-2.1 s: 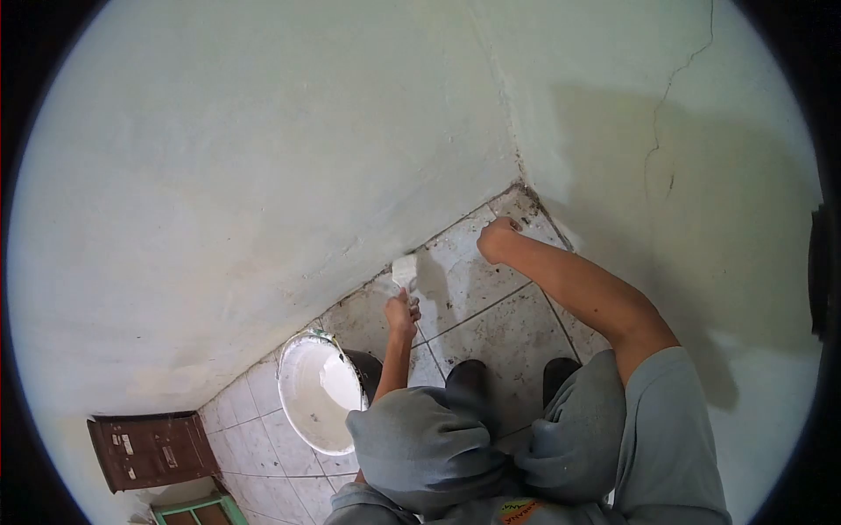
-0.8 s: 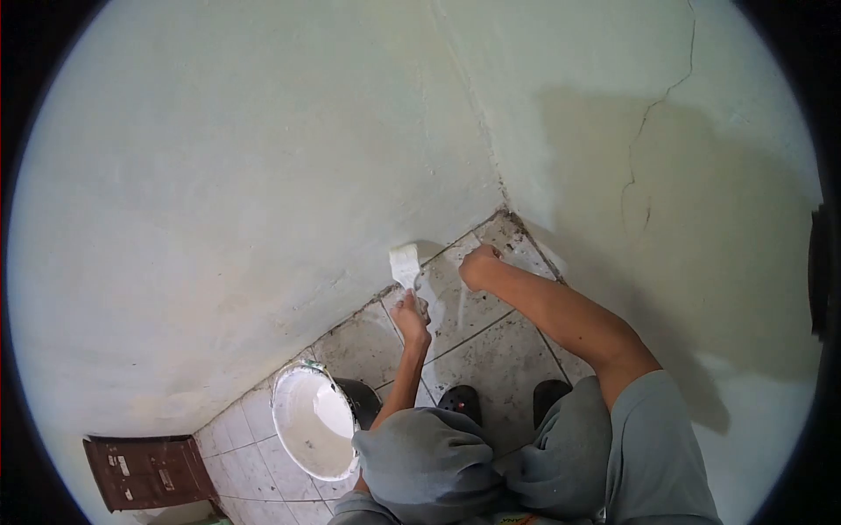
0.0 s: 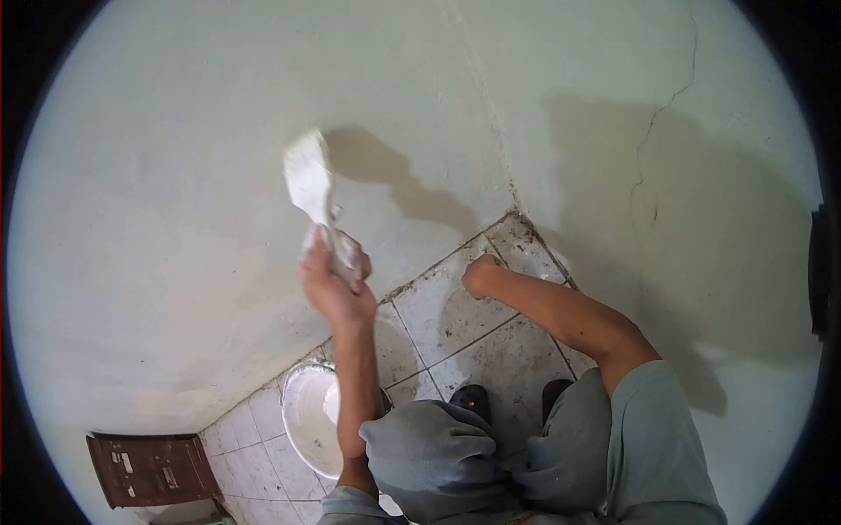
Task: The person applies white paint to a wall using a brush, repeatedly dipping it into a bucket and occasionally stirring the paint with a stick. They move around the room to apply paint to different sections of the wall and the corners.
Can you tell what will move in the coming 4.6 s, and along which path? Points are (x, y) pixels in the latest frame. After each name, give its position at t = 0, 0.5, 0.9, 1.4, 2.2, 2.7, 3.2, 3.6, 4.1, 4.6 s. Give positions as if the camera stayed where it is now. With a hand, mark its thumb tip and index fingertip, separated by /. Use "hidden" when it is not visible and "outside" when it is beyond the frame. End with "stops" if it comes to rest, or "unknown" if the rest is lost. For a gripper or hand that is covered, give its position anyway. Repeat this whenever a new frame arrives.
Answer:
white paintbrush: (317, 199) (446, 273) (270, 166) (77, 199) (202, 287) (260, 290) (221, 426) (214, 483) (213, 522) hidden
left hand: (315, 234)/(332, 217) (445, 281)/(453, 283) (261, 201)/(288, 175) (78, 234)/(100, 202) (190, 292)/(186, 293) (223, 256)/(213, 251) (302, 204)/(297, 200) (234, 299)/(230, 297) (211, 524)/outside unknown
right hand: (485, 293)/(485, 285) (503, 292)/(504, 283) (483, 292)/(483, 288) (422, 324)/(418, 324) (471, 306)/(468, 303) (476, 323)/(479, 317) (449, 327)/(435, 329) (540, 350)/(535, 343) unknown

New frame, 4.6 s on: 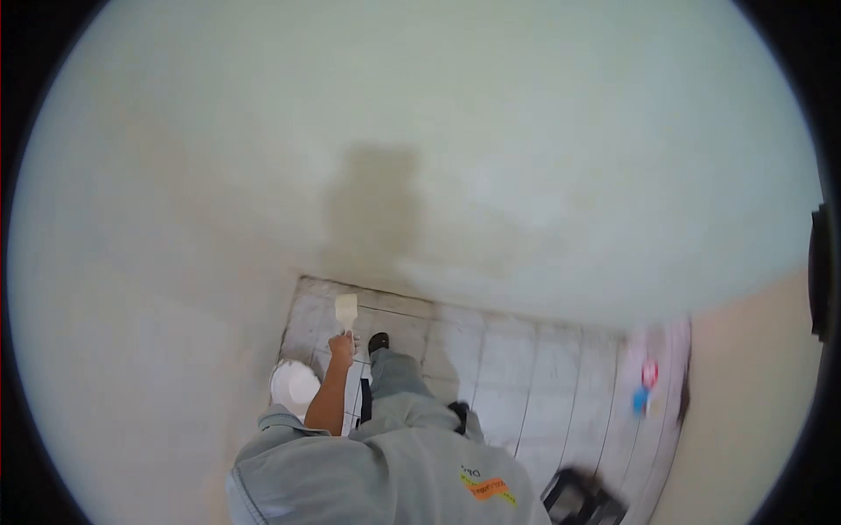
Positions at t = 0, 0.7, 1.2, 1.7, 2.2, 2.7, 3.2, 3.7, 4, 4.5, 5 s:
white paintbrush: (347, 319) (650, 384) (714, 375) (739, 352) (752, 308) (734, 275) (712, 294) (722, 296) (740, 319) (749, 423) (731, 470)
thin wooden stirring stick: hidden hidden (671, 285) (671, 285) (671, 285) (671, 285) (671, 285) (686, 278) (712, 260) (727, 330) (725, 367)
left hand: (349, 331)/(355, 335) (642, 384)/(642, 382) (709, 374)/(707, 374) (736, 357)/(735, 360) (751, 312)/(751, 315) (736, 279)/(735, 281) (717, 296)/(715, 297) (727, 298)/(725, 299) (746, 322)/(743, 321) (753, 417)/(750, 418) (736, 464)/(733, 464)
right hand: (498, 442)/(498, 447) (535, 491)/(524, 492) (630, 480)/(628, 473) (680, 447)/(675, 444) (738, 355)/(736, 353) (725, 288)/(723, 287) (689, 270)/(687, 268) (699, 262)/(698, 261) (725, 251)/(724, 247) (741, 323)/(742, 312) (740, 360)/(747, 347)

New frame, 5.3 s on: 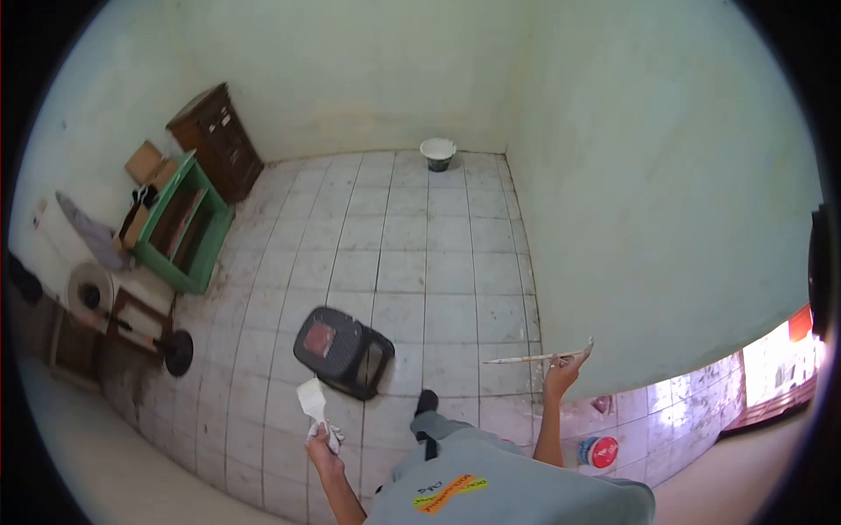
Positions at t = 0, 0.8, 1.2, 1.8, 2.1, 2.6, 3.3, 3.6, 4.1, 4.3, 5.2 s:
white paintbrush: (317, 408) (349, 168) (384, 121) (420, 93) (414, 103) (423, 131) (427, 147) stops
thin wooden stirring stick: (536, 357) (490, 202) (489, 172) (461, 104) (449, 105) (448, 144) (441, 151) (437, 145) (438, 143) (441, 151) (434, 144)
left hand: (322, 424)/(326, 421) (350, 174)/(353, 176) (383, 126)/(385, 128) (419, 95)/(421, 97) (415, 104)/(417, 105) (426, 129)/(427, 130) (430, 144)/(431, 145) stops
right hand: (557, 358)/(592, 343) (496, 185)/(497, 185) (499, 152)/(498, 155) (471, 93)/(471, 95) (454, 94)/(453, 97) (447, 134)/(449, 136) (442, 143)/(442, 143) (436, 139)/(436, 138) (437, 137)/(438, 137) (440, 142)/(439, 142) (433, 137)/(433, 137)

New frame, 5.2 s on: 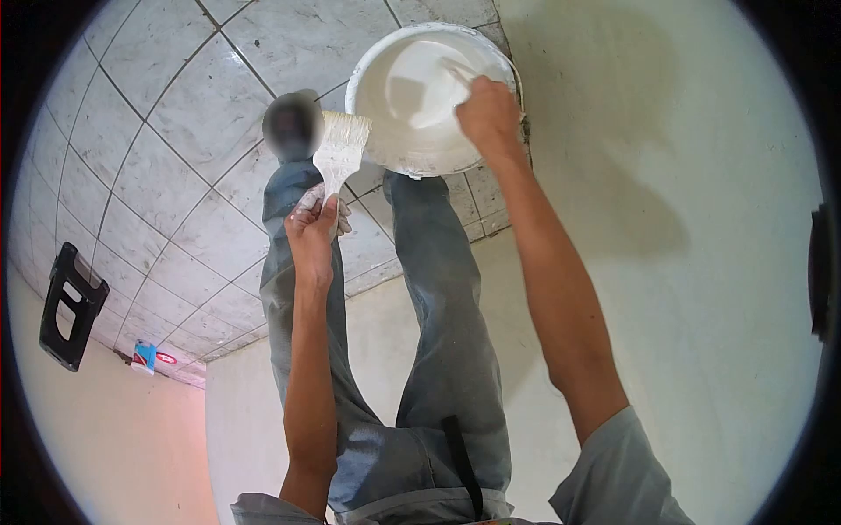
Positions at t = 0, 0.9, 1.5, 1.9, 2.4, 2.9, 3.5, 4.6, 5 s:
white paintbrush: (336, 161) (342, 149) (341, 149) (342, 149) (347, 146) (351, 144) stops
thin wooden stirring stick: (465, 83) (476, 89) (483, 94) (473, 132) (459, 138) (451, 135) (476, 130) (488, 102) (469, 137)
left hand: (334, 197)/(339, 189) (338, 181)/(344, 172) (337, 182)/(342, 175) (337, 184)/(342, 175) (340, 180)/(345, 169) stops
right hand: (466, 104)/(473, 97) (488, 145)/(492, 142) (488, 119)/(490, 120) (484, 153)/(482, 156) (468, 158)/(467, 162) (460, 160)/(461, 160) (485, 159)/(494, 154) (487, 130)/(495, 122) (471, 158)/(479, 150)

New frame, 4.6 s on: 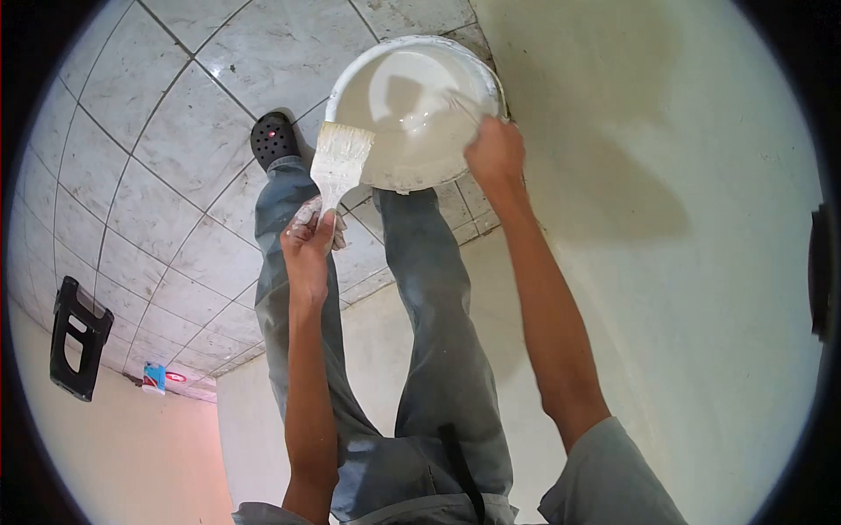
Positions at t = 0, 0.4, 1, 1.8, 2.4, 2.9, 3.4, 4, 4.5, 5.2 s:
white paintbrush: (336, 175) (337, 173) (335, 171) (334, 172) (336, 173) (334, 173) (337, 172) (322, 172) (323, 174) (306, 177)
thin wooden stirring stick: (472, 115) (455, 152) (453, 155) (465, 119) (452, 106) (458, 148) (407, 167) (373, 128) (454, 100) (481, 122)
left hand: (332, 213)/(334, 200) (332, 213)/(335, 199) (330, 210)/(333, 196) (328, 211)/(332, 200) (328, 214)/(334, 201) (330, 211)/(334, 200) (329, 213)/(333, 201) (320, 212)/(326, 203) (318, 213)/(327, 211) (306, 214)/(314, 212)
right hand: (472, 145)/(480, 135) (457, 174)/(465, 164) (455, 187)/(467, 171) (468, 136)/(471, 129) (452, 126)/(461, 122) (471, 173)/(477, 170) (412, 206)/(423, 194) (362, 164)/(374, 155) (449, 110)/(467, 105) (490, 147)/(499, 145)

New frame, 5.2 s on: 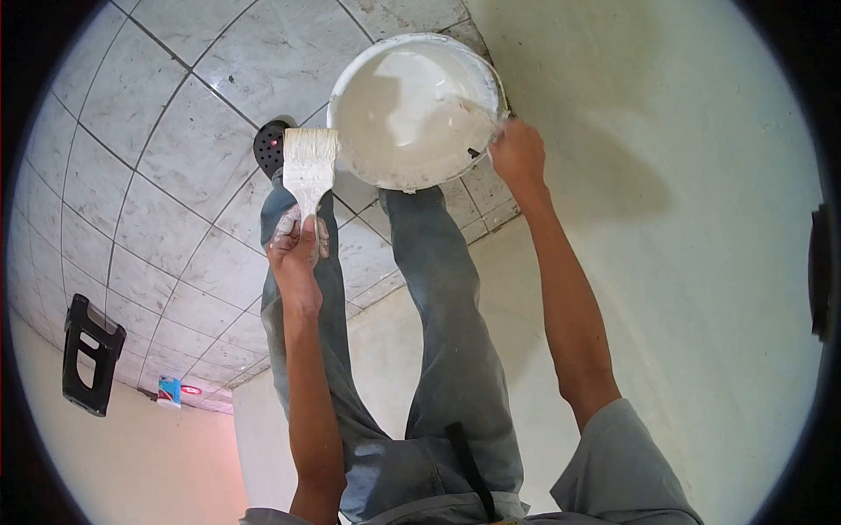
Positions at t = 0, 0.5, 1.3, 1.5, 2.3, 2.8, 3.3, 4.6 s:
white paintbrush: (309, 180) (302, 182) (304, 177) (307, 175) (300, 170) (302, 168) (308, 164) (305, 162)
thin wooden stirring stick: (484, 115) (430, 173) (414, 167) (402, 156) (387, 124) (463, 121) (417, 159) (448, 158)
left hand: (310, 218)/(319, 215) (304, 222)/(310, 218) (305, 214)/(313, 214) (308, 213)/(318, 212) (301, 211)/(310, 208) (303, 205)/(312, 203) (307, 202)/(316, 204) (303, 196)/(313, 199)
right hand: (494, 140)/(503, 138) (446, 213)/(450, 200) (422, 194)/(428, 185) (415, 179)/(419, 179) (374, 158)/(381, 155) (472, 148)/(481, 145) (434, 191)/(435, 192) (456, 188)/(463, 185)

